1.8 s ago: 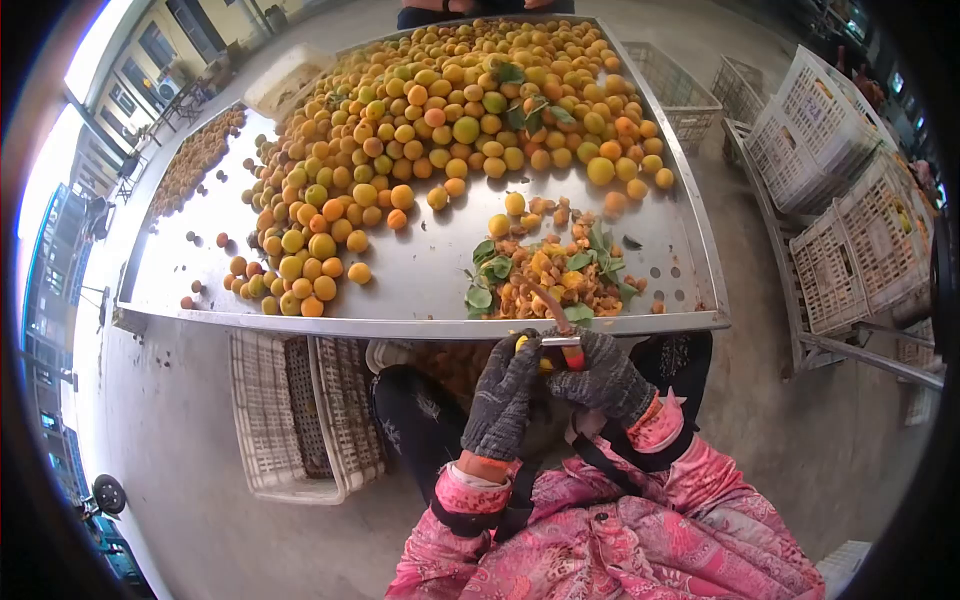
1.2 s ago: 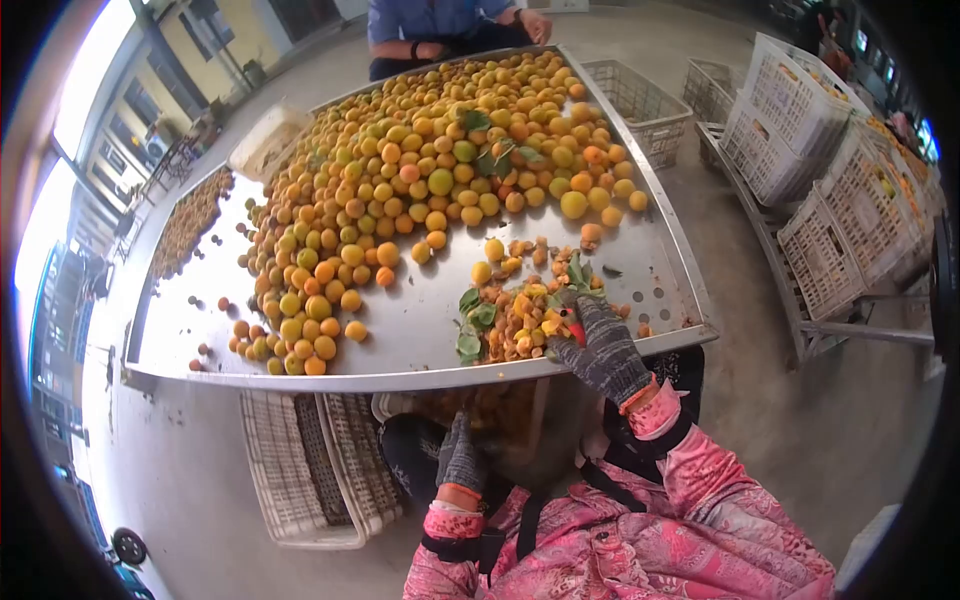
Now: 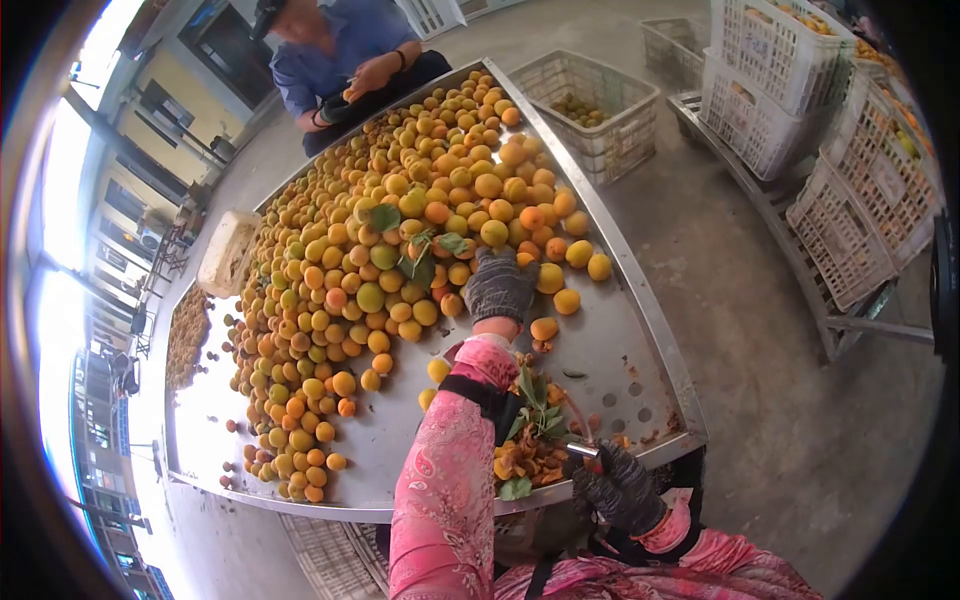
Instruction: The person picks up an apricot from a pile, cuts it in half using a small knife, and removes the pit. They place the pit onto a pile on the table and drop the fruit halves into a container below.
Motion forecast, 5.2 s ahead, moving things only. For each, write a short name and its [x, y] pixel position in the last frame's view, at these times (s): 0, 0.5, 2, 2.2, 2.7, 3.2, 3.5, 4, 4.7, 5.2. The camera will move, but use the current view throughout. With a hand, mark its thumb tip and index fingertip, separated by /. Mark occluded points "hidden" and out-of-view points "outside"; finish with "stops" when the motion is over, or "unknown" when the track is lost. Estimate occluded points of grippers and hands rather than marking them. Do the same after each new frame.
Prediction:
small curved knife with red handle: [582, 441] [581, 435] [467, 577] [466, 571] [474, 561] [471, 569] [489, 559] [480, 549] [482, 572] [463, 549]
orange apricot: [525, 258] [472, 337] [443, 568] [441, 558] [439, 555] [449, 544] [448, 552] [446, 538] [474, 555] [462, 553]
left hand: [536, 266]/[508, 251] [468, 358]/[463, 322] [432, 587]/[417, 542] [435, 585]/[437, 543] [426, 580]/[423, 539] [453, 561]/[447, 533] [443, 573]/[442, 538] [447, 556]/[454, 533] [461, 552]/[480, 531] [427, 547]/[446, 535]
right hand: [579, 477]/[574, 452] [574, 480]/[567, 456] outside/[477, 588] [493, 599]/[470, 584] [505, 595]/[483, 570] [495, 597]/[473, 575] [526, 582]/[495, 569] [499, 579]/[473, 564] outside/[467, 559] [454, 580]/[454, 544]

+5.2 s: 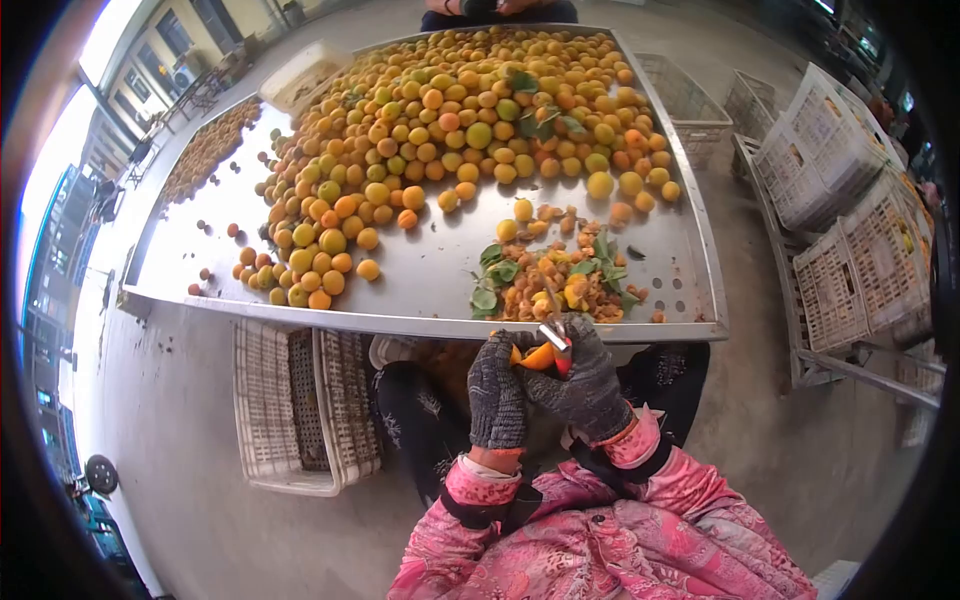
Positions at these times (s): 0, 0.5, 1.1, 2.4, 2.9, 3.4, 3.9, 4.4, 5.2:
small curved knife with red handle: [557, 333] [515, 336] [532, 340] [721, 296] [611, 394] [552, 372] [606, 285] [689, 253] [655, 290]
orange apricot: [534, 355] [470, 360] [511, 372] [585, 364] [559, 352] [535, 340] [472, 380] hidden hidden
large yellow apricot: [600, 184] [600, 184] [600, 184] [600, 184] [600, 184] [600, 184] [600, 184] [600, 184] [624, 169]
left hand: [500, 339]/[519, 335] [423, 352]/[453, 334] [498, 358]/[514, 362] [554, 333]/[593, 340] [596, 372]/[603, 356] [520, 324]/[548, 325] [483, 378]/[481, 369] [485, 331]/[479, 323] [638, 178]/[624, 160]
right hand: [524, 380]/[547, 328] [500, 385]/[493, 348] [525, 379]/[517, 346] [679, 298]/[680, 267] [565, 382]/[557, 364] [545, 376]/[546, 345] [595, 313]/[602, 294] [680, 262]/[673, 260] [648, 303]/[640, 299]

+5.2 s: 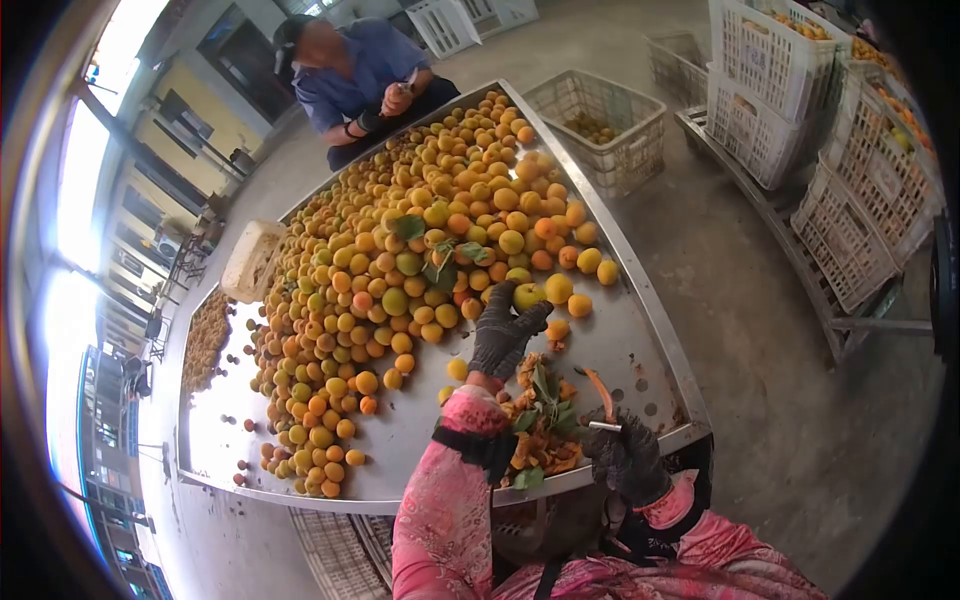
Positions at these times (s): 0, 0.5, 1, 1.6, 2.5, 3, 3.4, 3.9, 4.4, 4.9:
small curved knife with red handle: [606, 417] [592, 444] [460, 548] [471, 567] [481, 534] [491, 533] [497, 542] [494, 539] [500, 540] [508, 538]
large yellow apricot: [528, 298] [444, 473] [415, 538] [442, 546] [453, 526] [462, 533] [474, 540] [471, 528] [474, 527] [481, 528]
left hand: [543, 307]/[528, 283] [465, 513]/[416, 440] [393, 566]/[400, 515] [440, 576]/[415, 524] [426, 553]/[441, 506] [456, 555]/[445, 521] [480, 565]/[456, 530] [437, 549]/[456, 515] [446, 542]/[463, 509] [465, 539]/[466, 511]
right hand: [598, 437]/[591, 433] [578, 469]/[576, 452] [478, 580]/[467, 555] [468, 584]/[452, 555] [491, 562]/[490, 535] [497, 566]/[496, 539] [517, 574]/[497, 557] [496, 563]/[497, 536] [500, 564]/[497, 540] [516, 562]/[509, 541]

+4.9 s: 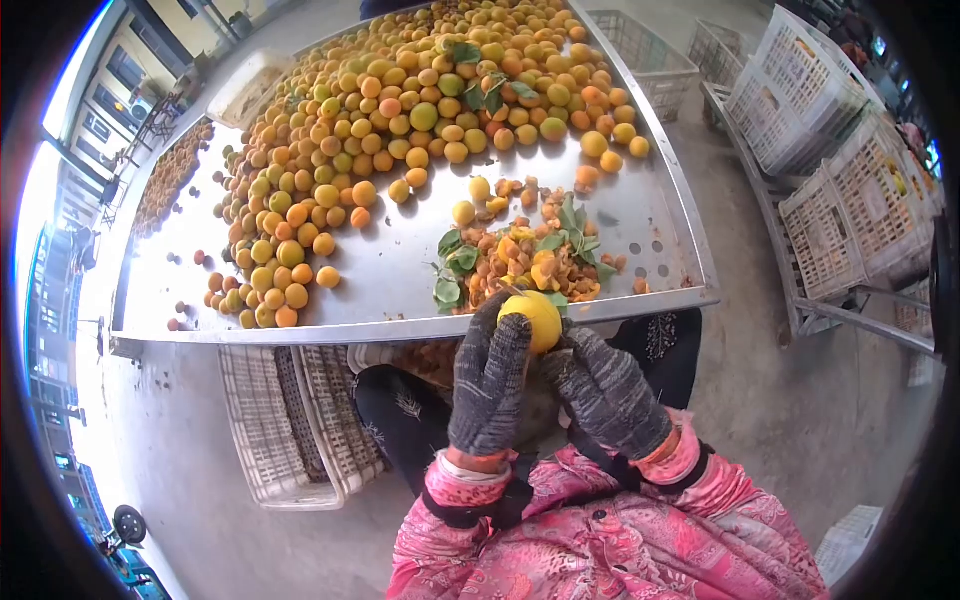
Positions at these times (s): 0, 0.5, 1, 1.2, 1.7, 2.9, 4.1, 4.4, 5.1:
small curved knife with red handle: [555, 343] [556, 329] [561, 337] [611, 304] [548, 353] [542, 358] [544, 368] [540, 364] [550, 372]
large yellow apricot: [530, 322] [538, 322] [524, 334] [455, 315] [489, 329] [510, 347] [519, 343] [518, 336] [531, 348]
left hand: [522, 324]/[513, 298] [534, 307]/[527, 285] [529, 318]/[529, 307] [423, 295]/[455, 291] [420, 316]/[487, 301] [468, 356]/[498, 314] [517, 349]/[515, 318] [533, 353]/[519, 314] [535, 369]/[523, 334]
right hand: [560, 379]/[553, 349] [563, 395]/[553, 361] [583, 386]/[565, 355] [621, 363]/[604, 333] [558, 403]/[540, 377] [544, 408]/[538, 384] [548, 395]/[538, 356] [546, 382]/[538, 352] [564, 406]/[548, 382]

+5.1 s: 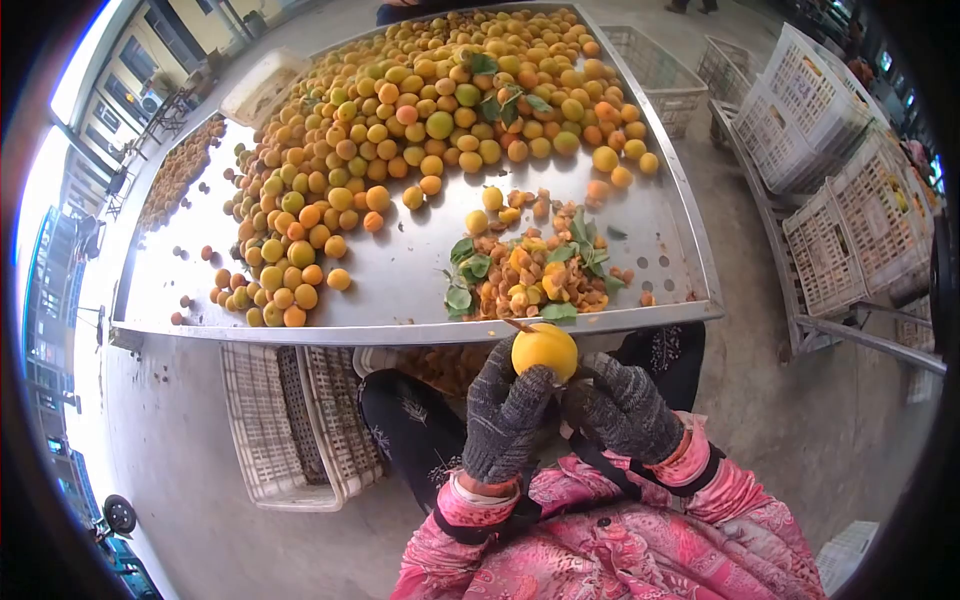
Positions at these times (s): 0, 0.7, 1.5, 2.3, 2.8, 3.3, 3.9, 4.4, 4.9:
small curved knife with red handle: [561, 378] [572, 367] [563, 368] [637, 368] [547, 359] [587, 341] [550, 357] [633, 311] [723, 308]
large yellow apricot: [545, 354] [542, 358] [547, 365] [499, 365] [522, 369] [518, 374] [522, 382] [518, 369] [569, 370]
left hand: [548, 374]/[537, 340] [567, 376]/[543, 335] [577, 382]/[546, 334] [501, 364]/[505, 340] [524, 373]/[544, 365] [462, 367]/[494, 354] [485, 364]/[524, 348] [498, 363]/[514, 346] [547, 358]/[573, 344]
right hand: [574, 412]/[559, 388] [583, 408]/[566, 381] [592, 413]/[565, 390] [614, 406]/[615, 381] [538, 420]/[532, 353] [548, 396]/[548, 347] [534, 396]/[521, 353] [599, 327]/[590, 298] [680, 294]/[673, 254]

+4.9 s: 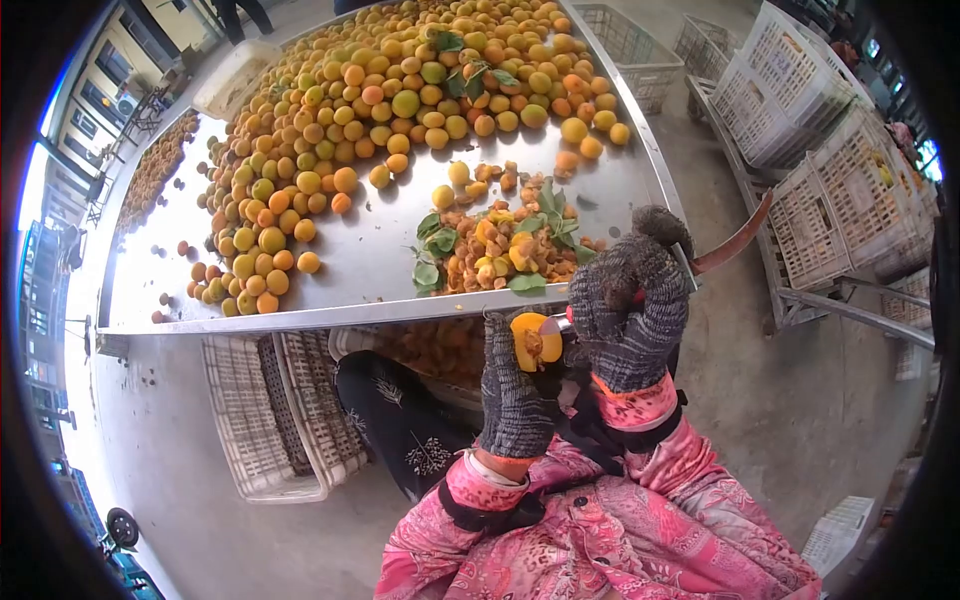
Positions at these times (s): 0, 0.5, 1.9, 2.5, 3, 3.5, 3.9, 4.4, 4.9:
small curved knife with red handle: [693, 267] [678, 270] [624, 306] [625, 255] [547, 365] [629, 250] [578, 290] [509, 345] [494, 316]
large yellow apricot: [535, 340] [541, 345] [538, 367] [539, 365] [532, 359] [525, 353] [511, 347] [480, 322] [474, 313]
left hand: [511, 328]/[540, 313] [505, 333]/[543, 327] [560, 374]/[548, 315] [558, 383]/[535, 332] [548, 358]/[542, 331] [519, 342]/[515, 325] [535, 339]/[516, 313] [437, 307]/[486, 299] [451, 315]/[477, 299]
right hand: [645, 252]/[635, 211] [628, 264]/[616, 229] [542, 322]/[545, 297] [556, 285]/[554, 265] [505, 366]/[503, 334] [586, 266]/[575, 244] [506, 302]/[520, 279] [496, 357]/[490, 322] [477, 339]/[478, 318]

